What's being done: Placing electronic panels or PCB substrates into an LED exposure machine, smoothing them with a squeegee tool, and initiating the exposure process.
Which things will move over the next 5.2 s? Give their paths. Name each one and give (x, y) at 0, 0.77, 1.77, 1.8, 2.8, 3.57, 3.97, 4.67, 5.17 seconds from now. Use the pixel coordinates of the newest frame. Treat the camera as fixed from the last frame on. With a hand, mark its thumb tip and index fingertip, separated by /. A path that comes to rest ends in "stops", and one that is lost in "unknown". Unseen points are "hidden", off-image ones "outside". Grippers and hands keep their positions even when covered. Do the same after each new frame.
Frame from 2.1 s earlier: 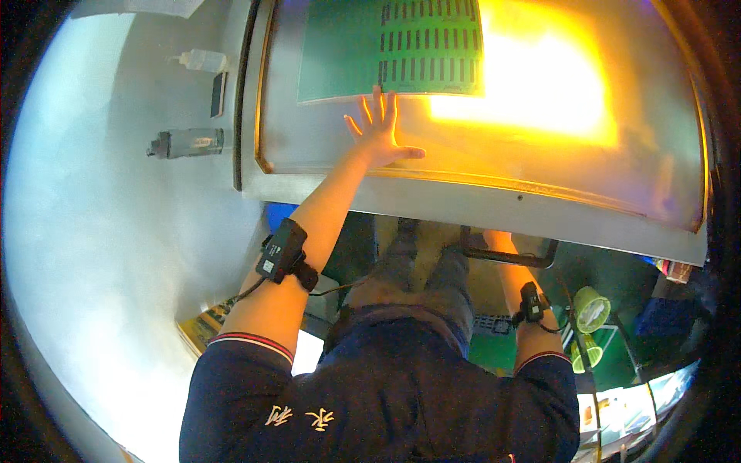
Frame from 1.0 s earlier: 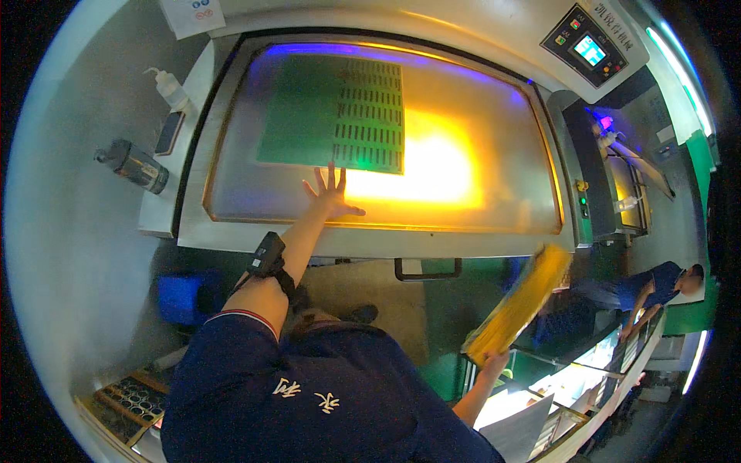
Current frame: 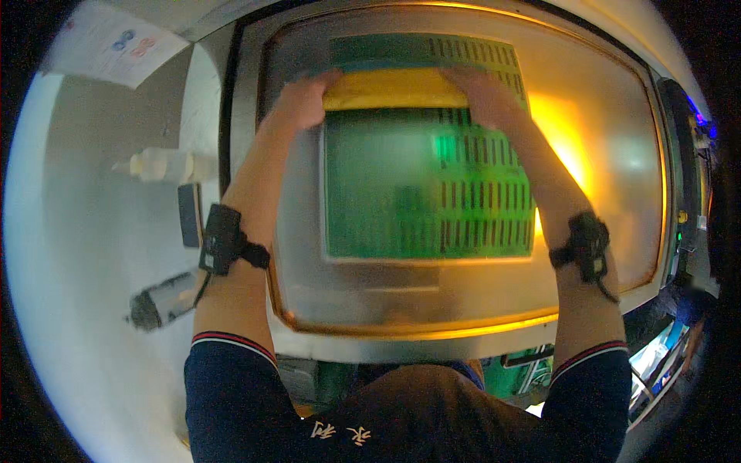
yellow squeegee with blue edge: (394, 87) (393, 112) (484, 50) (481, 43) (511, 290) (538, 294) (442, 228) (498, 42) (501, 269)
left hand: (321, 96)/(340, 75) (316, 129)/(337, 94) (403, 61)/(427, 40) (406, 45)/(430, 25) (443, 353)/(463, 308) (478, 322)/(497, 291) (345, 235)/(366, 200) (419, 51)/(432, 30) (422, 285)/(442, 251)
right hand: (475, 97)/(446, 69) (472, 123)/(450, 95) (538, 73)/(511, 47) (537, 57)/(511, 32) (579, 289)/(571, 269) (657, 245)/(657, 236) (549, 366)/(546, 368) (540, 348)/(534, 350) (550, 273)/(547, 249)

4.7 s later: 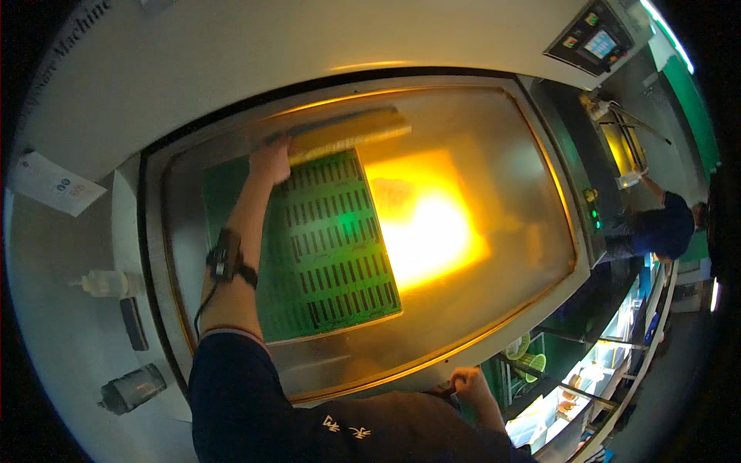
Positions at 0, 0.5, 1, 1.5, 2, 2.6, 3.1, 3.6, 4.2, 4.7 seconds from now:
yellow squeegee with blue edge: (340, 132) (382, 327) (435, 330) (431, 292) (442, 315) hidden hidden hidden hidden hidden
green circuit panel with dark slots: hidden hidden hidden hidden (288, 237) (288, 237) (288, 237) (288, 237) (322, 306) (373, 377)
sliding glass exposure frame with lid and black handle: hidden hidden hidden (362, 115) (371, 204) (348, 237) (380, 343) hidden (542, 426) (542, 426)
left hand: (277, 162)/(286, 139) (319, 355)/(327, 324) (399, 382)/(379, 363) (393, 424)/(394, 422) (381, 428)/(383, 426) (299, 411)/(292, 398) outside/(192, 428) (141, 459)/(112, 408) (265, 346)/(243, 317) (291, 376)/(264, 339)
right hand: (458, 379)/(453, 383) (436, 316)/(421, 298) (473, 307)/(462, 303) (467, 287)/(461, 272) (425, 317)/(417, 301) (484, 367)/(492, 350) (548, 386)/(562, 389) (369, 358)/(363, 340) (366, 299)/(381, 275) (374, 291)/(391, 285)

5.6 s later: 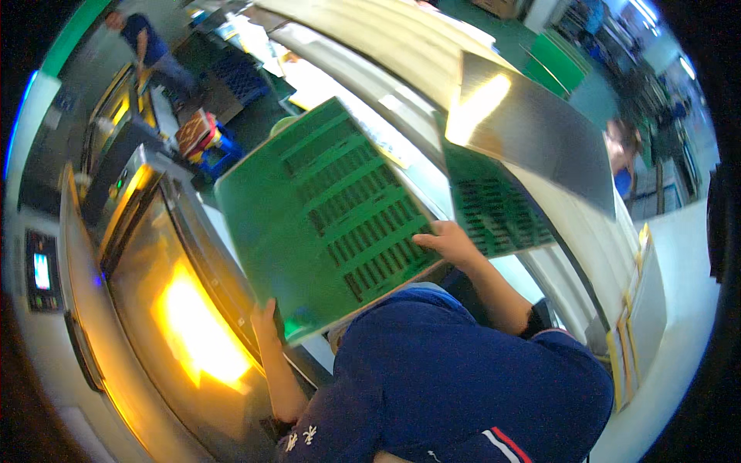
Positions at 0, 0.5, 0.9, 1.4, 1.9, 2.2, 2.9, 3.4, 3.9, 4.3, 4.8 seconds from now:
green circuit panel with dark slots: (321, 220) (459, 218) (474, 209) (486, 229) (486, 238) (486, 238) (486, 238) hidden hidden hidden hidden
dark glossy panel: (530, 133) (530, 133) (530, 133) (525, 146) (456, 158) (229, 210) (231, 399) (239, 400) (236, 400) (219, 409) (219, 409)
sliding glass exposure frame with lid and black handle: (168, 324) (168, 324) (168, 324) (168, 324) (168, 324) (168, 324) (168, 324) (168, 324) (159, 401) (201, 354) (215, 341)
left hand: (273, 297)/(272, 293) (370, 193)/(371, 195) (396, 156)/(405, 163) (446, 182)/(442, 189) (328, 158)/(334, 150) (244, 298)/(233, 292) (271, 384)/(272, 373) (264, 372)/(249, 379) (260, 367)/(247, 378) (248, 335)/(247, 314) (257, 367)/(245, 375)
right hand: (419, 239)/(428, 240) (480, 276)/(487, 273) (472, 249)/(479, 249) (486, 253)/(485, 252) (455, 269)/(456, 284) (423, 278)/(430, 285) (329, 298)/(341, 301) (202, 359)/(195, 355) (117, 352)/(103, 348) (244, 295)/(234, 286) (280, 281)/(272, 273)

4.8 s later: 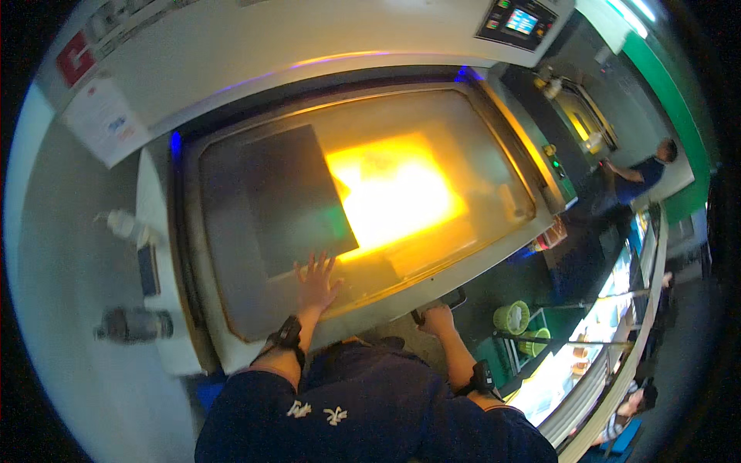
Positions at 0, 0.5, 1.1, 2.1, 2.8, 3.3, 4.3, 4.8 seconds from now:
yellow squeegee with blue edge: hidden hidden hidden hidden (524, 302) (363, 301) (278, 153) (345, 299)
sliding glass exposure frame with lid and black handle: (365, 203) (373, 201) (382, 199) stops
left hand: (341, 278)/(334, 256) (336, 279)/(326, 255) (385, 285)/(348, 249) (368, 293)/(328, 257) (383, 281)/(346, 245) (313, 332)/(312, 307) (238, 169)/(248, 147) (297, 330)/(305, 301)
right hand: (419, 329)/(427, 322) (414, 327)/(420, 323) (445, 322)/(443, 321) (453, 286)/(451, 279) (516, 346)/(516, 338) (406, 290)/(392, 280) (319, 148)/(304, 134) (393, 288)/(374, 275)

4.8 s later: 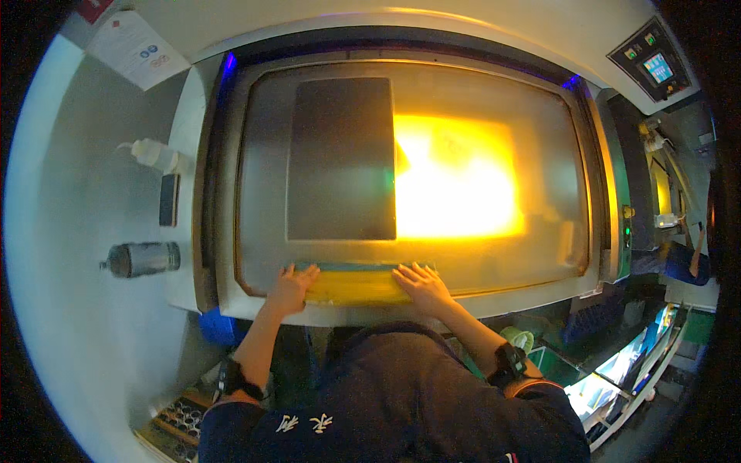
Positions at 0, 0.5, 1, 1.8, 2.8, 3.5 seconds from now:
yellow squeegee with blue edge: (358, 285) (376, 214) (373, 87) (386, 278) (438, 273) (344, 110)
left hand: (300, 297)/(318, 272) (319, 225)/(332, 200) (324, 89)/(337, 72) (333, 304)/(347, 276) (401, 316)/(411, 287) (331, 149)/(320, 133)
right hand: (411, 292)/(396, 271) (436, 221)/(419, 201) (426, 90)/(408, 73) (448, 295)/(440, 267) (573, 234)/(581, 221) (478, 325)/(494, 307)

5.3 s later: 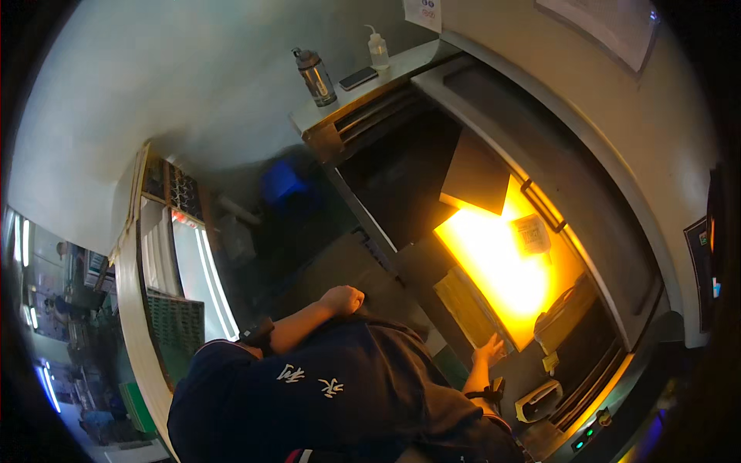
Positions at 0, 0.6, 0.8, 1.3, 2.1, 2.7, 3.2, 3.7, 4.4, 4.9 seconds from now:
green circuit panel with dark slots: hidden (417, 112) (417, 112) (417, 112) (473, 160) (462, 165) (317, 306) (198, 330) (201, 347) (198, 380)
sliding glass exposure frame with lid and black handle: hidden (517, 191) (514, 201) (480, 172) (508, 221) stops
left hand: (356, 302)/(358, 305) (322, 248)/(322, 251) (309, 237)/(309, 240) (328, 198)/(331, 202) (406, 188)/(413, 159) (384, 153)/(392, 151) (381, 213)/(389, 219) (272, 362)/(276, 368) (361, 356)/(364, 356) (275, 338)/(283, 345)
right hand: (480, 350)/(498, 333) (471, 284)/(488, 278) (446, 310)/(460, 315) (448, 320)/(462, 338) (487, 229)/(521, 237) (465, 247)/(461, 276) (278, 322)/(281, 323) (210, 277)/(214, 278) (211, 287)/(221, 288) (227, 346)/(232, 341)

